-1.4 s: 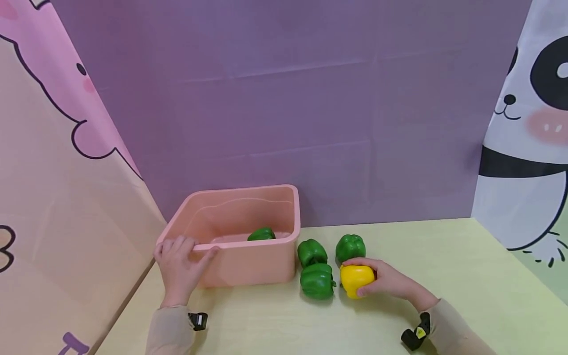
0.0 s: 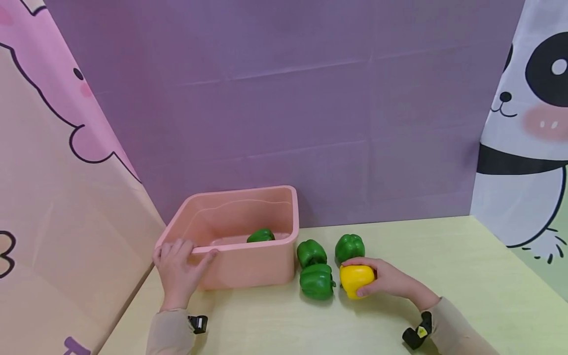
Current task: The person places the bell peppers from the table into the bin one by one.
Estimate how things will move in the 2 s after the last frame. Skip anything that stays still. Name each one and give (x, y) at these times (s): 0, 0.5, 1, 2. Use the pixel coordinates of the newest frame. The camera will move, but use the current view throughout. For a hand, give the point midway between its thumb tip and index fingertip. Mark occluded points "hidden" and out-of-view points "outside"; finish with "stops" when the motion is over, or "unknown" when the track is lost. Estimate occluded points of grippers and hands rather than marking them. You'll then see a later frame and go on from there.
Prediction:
yellow bell pepper: (357, 281) (358, 277) (359, 275) (362, 271)

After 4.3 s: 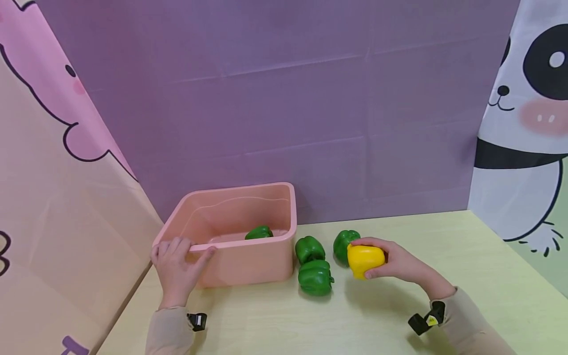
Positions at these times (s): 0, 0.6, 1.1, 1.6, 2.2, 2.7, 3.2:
yellow bell pepper: (366, 260) (365, 255) (362, 250) (355, 241) (350, 231) (352, 218) (350, 211)
right hand: (348, 258) (348, 251) (346, 247) (339, 239) (334, 228) (336, 217) (333, 210)

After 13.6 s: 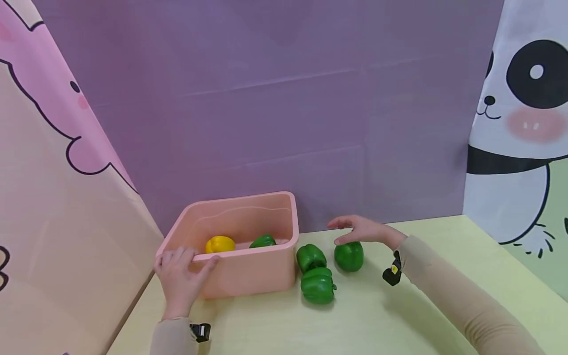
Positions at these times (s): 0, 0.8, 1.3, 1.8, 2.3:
right hand: (323, 233) (330, 257) (332, 257) stops

